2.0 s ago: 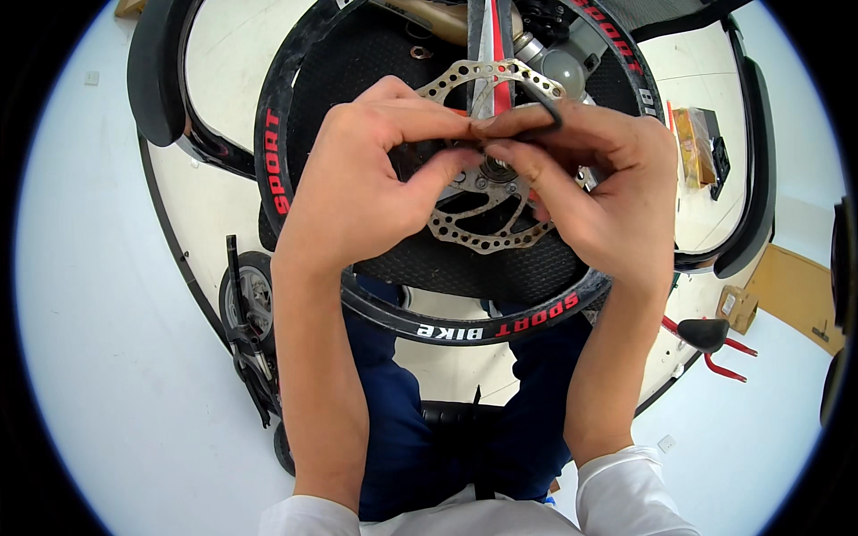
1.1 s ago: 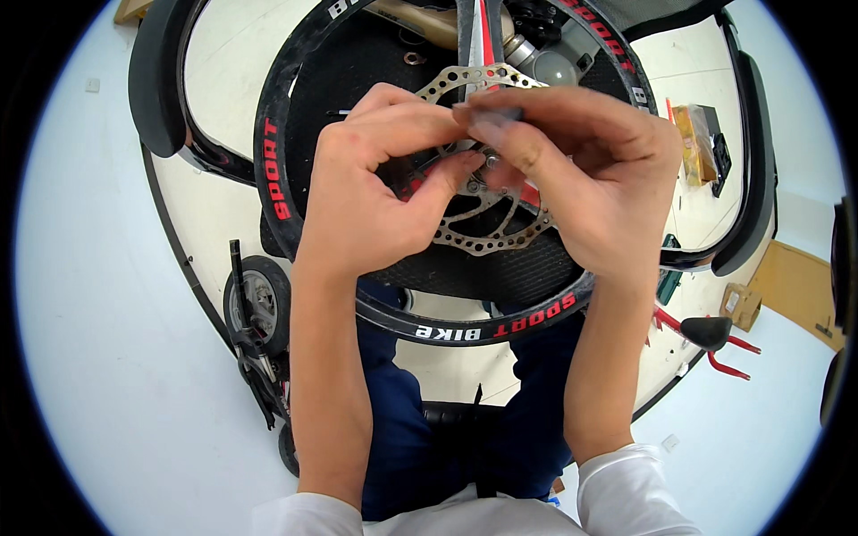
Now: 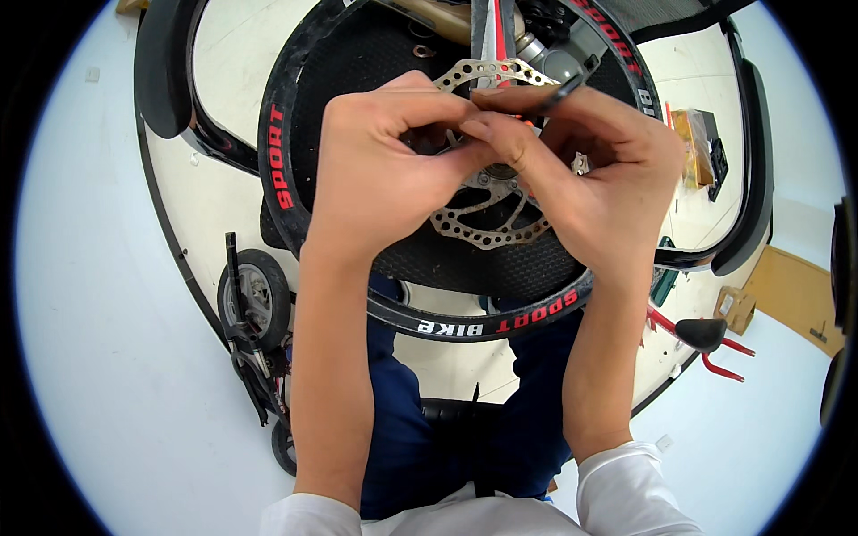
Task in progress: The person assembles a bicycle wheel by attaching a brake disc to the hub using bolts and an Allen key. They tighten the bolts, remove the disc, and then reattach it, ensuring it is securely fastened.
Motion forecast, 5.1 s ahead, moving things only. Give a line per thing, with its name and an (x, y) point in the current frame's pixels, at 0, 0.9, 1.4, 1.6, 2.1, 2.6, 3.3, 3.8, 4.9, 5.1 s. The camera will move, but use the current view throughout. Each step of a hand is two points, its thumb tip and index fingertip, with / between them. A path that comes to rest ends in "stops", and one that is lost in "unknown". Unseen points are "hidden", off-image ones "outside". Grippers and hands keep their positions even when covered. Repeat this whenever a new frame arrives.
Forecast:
black L-shaped Allen key: (563, 91) (551, 103) (573, 129) (560, 149) (525, 135) (540, 161) (507, 133) (518, 128) (548, 146) (492, 145)
left hand: (488, 149)/(482, 120) (481, 176)/(499, 155) (482, 176)/(496, 152) (472, 182)/(490, 156) (476, 183)/(495, 161) (486, 181)/(481, 162) (465, 178)/(480, 159) (468, 178)/(482, 158) (489, 180)/(495, 157) (481, 172)/(487, 149)
right hand: (493, 120)/(496, 90) (532, 122)/(505, 115) (527, 153)/(517, 138) (532, 184)/(511, 156) (511, 179)/(486, 134) (511, 172)/(498, 125) (512, 154)/(531, 146) (512, 148)/(533, 145) (512, 175)/(508, 129) (505, 162)/(515, 117)

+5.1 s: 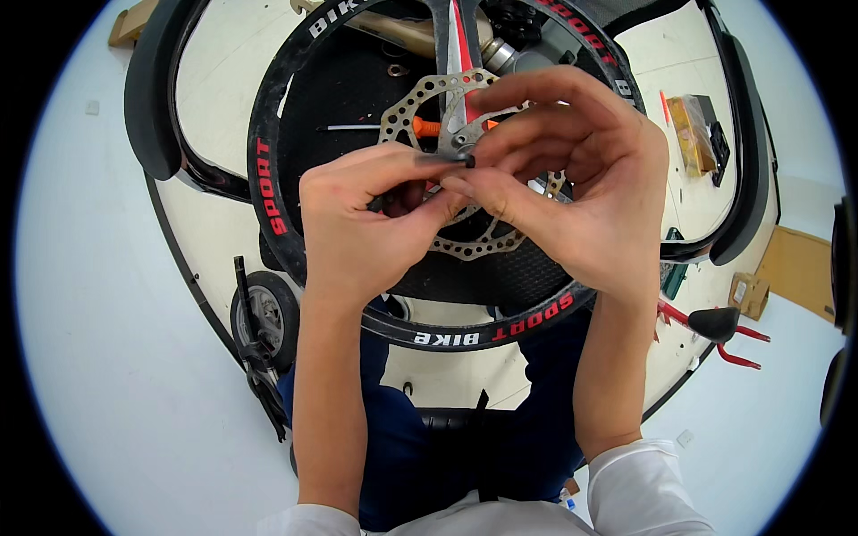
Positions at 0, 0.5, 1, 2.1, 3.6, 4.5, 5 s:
black L-shaped Allen key: (450, 159) (521, 159) (547, 162) (523, 147) (583, 160) hidden hidden
left hand: (453, 185)/(456, 161) (468, 193)/(481, 176) (488, 198)/(496, 177) (487, 191)/(483, 162) (434, 183)/(432, 151) (440, 159)/(449, 128) (455, 165)/(443, 143)
right hand: (465, 175)/(472, 127) (507, 188)/(490, 144) (507, 203)/(517, 156) (526, 185)/(505, 155) (587, 141)/(590, 130) (497, 154)/(497, 130) (512, 176)/(510, 127)

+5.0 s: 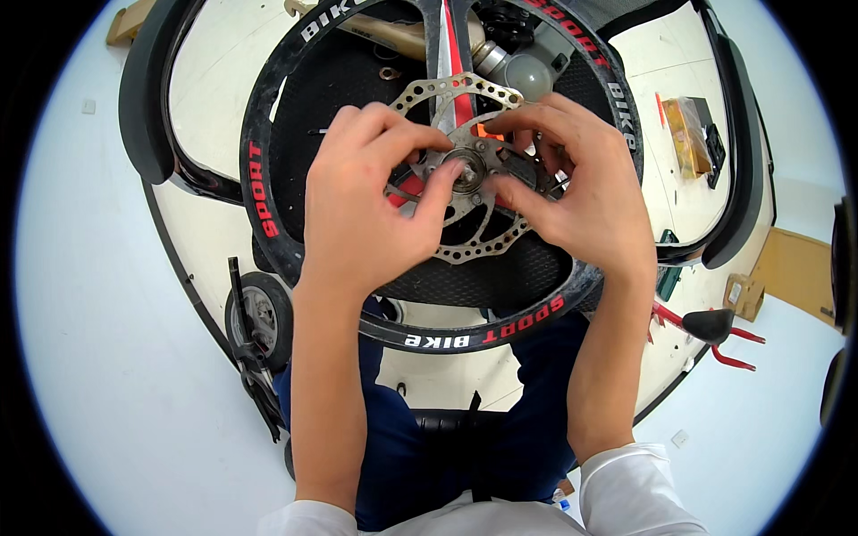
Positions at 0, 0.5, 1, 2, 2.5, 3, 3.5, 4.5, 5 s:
small silver disc bolt: (479, 198) (479, 198) (471, 202) (477, 201) (476, 202) (473, 207) (508, 178) hidden hidden
left hand: (445, 169)/(432, 147) (440, 204)/(421, 176) (455, 201)/(441, 194) (438, 210)/(433, 198) (445, 211)/(436, 201) (445, 209)/(434, 201) (445, 207)/(435, 197) (448, 204)/(436, 199) (441, 205)/(434, 194)
right hand: (502, 179)/(499, 131) (509, 186)/(511, 156) (490, 216)/(497, 196) (486, 217)/(488, 196) (493, 216)/(495, 196) (489, 217)/(496, 197) (516, 190)/(523, 175) (504, 189)/(500, 170) (502, 187)/(502, 168)

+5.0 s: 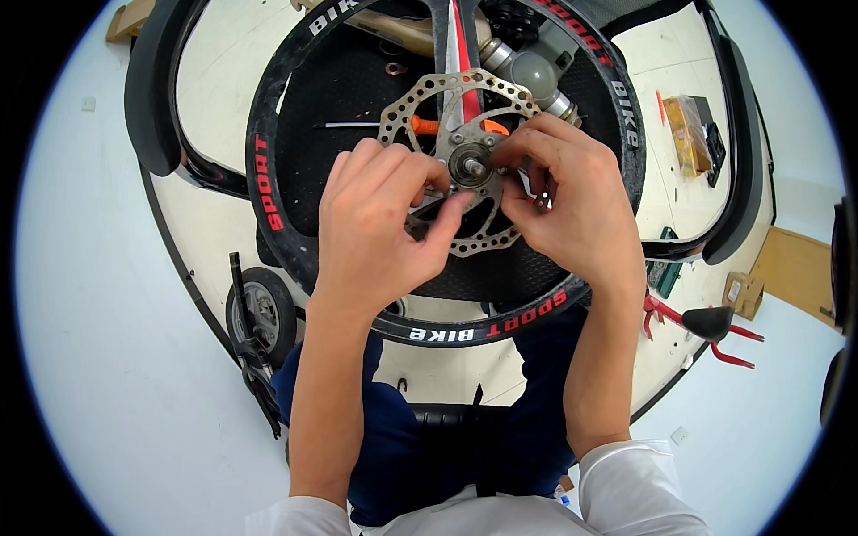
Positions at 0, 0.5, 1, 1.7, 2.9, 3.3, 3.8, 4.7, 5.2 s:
small silver disc bolt: (453, 190) (472, 225) hidden hidden hidden hidden hidden hidden hidden
left hand: (446, 200)/(440, 189) (451, 230)/(460, 217) (434, 189)/(443, 177) (427, 171)/(424, 154) (434, 175)/(427, 163) (436, 176)/(428, 161) (444, 164)/(438, 147) (453, 143)/(447, 132) (442, 145)/(443, 129)
right hand: (508, 183)/(507, 164) (509, 187)/(503, 170) (510, 186)/(506, 168) (501, 184)/(504, 167) (531, 188)/(530, 169) (500, 167)/(507, 144) (500, 153)/(497, 134) (496, 154)/(493, 131) (500, 150)/(504, 134)

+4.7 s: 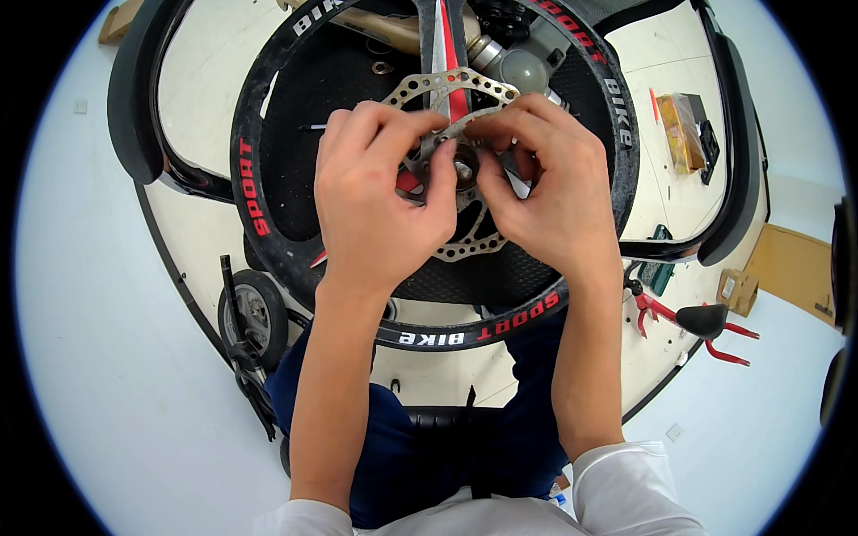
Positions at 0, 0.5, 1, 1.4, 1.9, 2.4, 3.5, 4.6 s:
small silver disc bolt: (444, 135) (444, 134) (446, 137) (444, 137) (442, 139) (444, 139) (421, 161) hidden
small silver disc bolt: (473, 141) (472, 139) (475, 140) (473, 138) (473, 139) (484, 133) (436, 152) (626, 137)
left hand: (440, 145)/(433, 133) (429, 146)/(429, 130) (435, 146)/(433, 133) (432, 147)/(429, 131) (439, 146)/(429, 135) (436, 146)/(426, 138) (414, 177)/(407, 161) (328, 179)/(321, 170)
right hand: (484, 155)/(481, 132) (488, 151)/(492, 134) (490, 155)/(489, 136) (488, 155)/(490, 135) (489, 158)/(487, 135) (487, 147)/(492, 129) (454, 154)/(451, 142) (652, 142)/(622, 128)

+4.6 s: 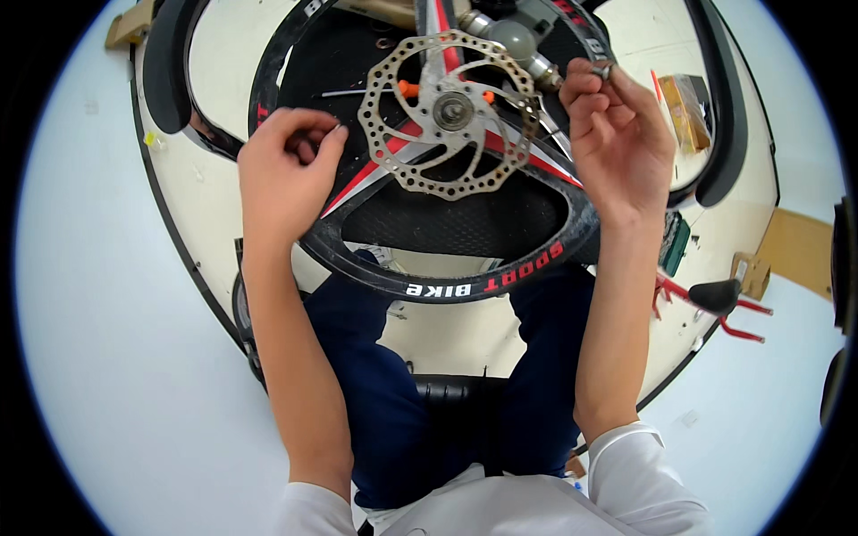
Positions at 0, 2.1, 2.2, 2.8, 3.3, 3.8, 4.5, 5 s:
left hand: (336, 137)/(330, 130) (461, 167)/(433, 130) (460, 165)/(433, 127) (467, 175)/(442, 136) (457, 174)/(444, 146) (449, 193)/(456, 159) (521, 238)/(538, 211) (519, 236)/(538, 217)
right hand: (628, 75)/(598, 65) (497, 164)/(498, 176) (495, 163)/(497, 174) (489, 161)/(489, 171) (496, 169)/(481, 172) (490, 178)/(471, 171) (548, 191)/(540, 228) (549, 213)/(513, 207)

